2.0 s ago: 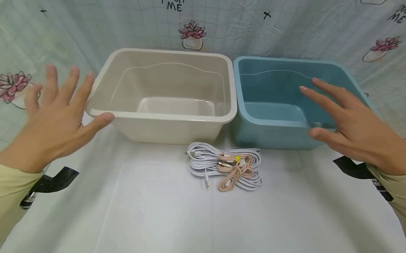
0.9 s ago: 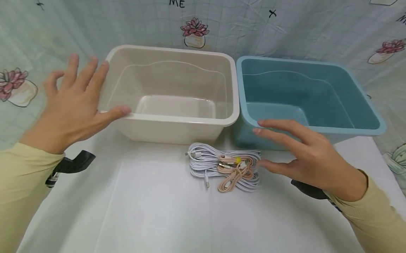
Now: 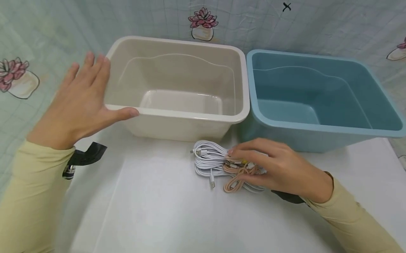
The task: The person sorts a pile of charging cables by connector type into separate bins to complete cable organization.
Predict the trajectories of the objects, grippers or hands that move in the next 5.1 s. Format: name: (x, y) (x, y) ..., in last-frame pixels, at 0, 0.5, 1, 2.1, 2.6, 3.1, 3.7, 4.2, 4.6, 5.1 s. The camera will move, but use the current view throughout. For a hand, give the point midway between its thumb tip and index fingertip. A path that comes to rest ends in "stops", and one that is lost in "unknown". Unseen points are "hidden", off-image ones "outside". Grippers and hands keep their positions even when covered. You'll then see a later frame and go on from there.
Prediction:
pink coiled cable with yellow tie: (239, 164) (236, 167) (237, 165) (239, 163) (238, 163) (238, 164) (239, 163) (238, 160) (238, 154) (233, 135)
right hand: (233, 169) (231, 173) (232, 170) (236, 163) (236, 164) (234, 167) (234, 168) (230, 167) (233, 160) (227, 142)

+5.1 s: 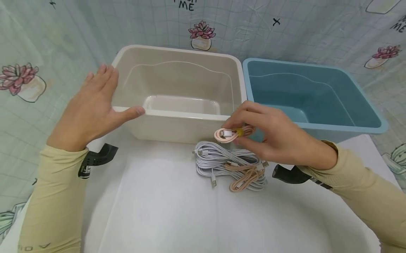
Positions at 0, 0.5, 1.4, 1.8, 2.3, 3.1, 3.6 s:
pink coiled cable with yellow tie: (234, 133) (234, 116) (230, 86) (223, 81) (218, 66) (202, 52) (193, 61)
right hand: (229, 138) (228, 120) (224, 89) (216, 83) (212, 67) (197, 54) (190, 62)

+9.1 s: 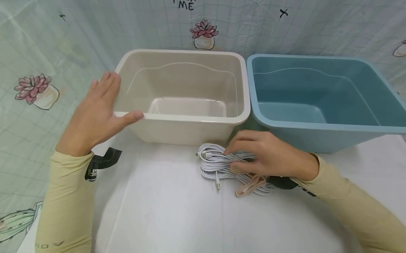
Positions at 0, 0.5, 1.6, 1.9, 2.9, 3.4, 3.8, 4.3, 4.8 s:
pink coiled cable with silver plug: (252, 184) (267, 207) (268, 221) stops
right hand: (228, 163) (238, 166) (239, 173) (240, 174) (238, 173) (238, 172) (237, 170) (237, 169) (235, 167)

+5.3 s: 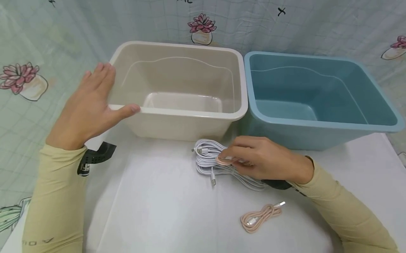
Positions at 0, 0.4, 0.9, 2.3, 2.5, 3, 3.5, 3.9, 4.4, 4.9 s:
rose-gold coiled cable: (229, 161) (230, 157) (228, 151) (224, 115) (223, 109) (213, 95) (206, 84) (203, 75) (194, 63) (191, 56)
right hand: (227, 162) (224, 159) (224, 154) (221, 116) (219, 111) (212, 96) (204, 85) (199, 76) (188, 62) (182, 49)

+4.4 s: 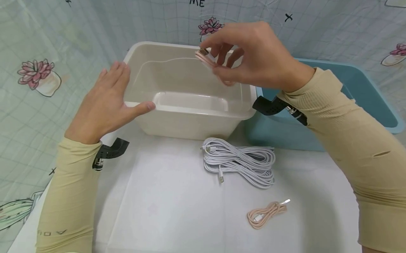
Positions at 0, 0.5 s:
right hand: (205, 62) (200, 50)

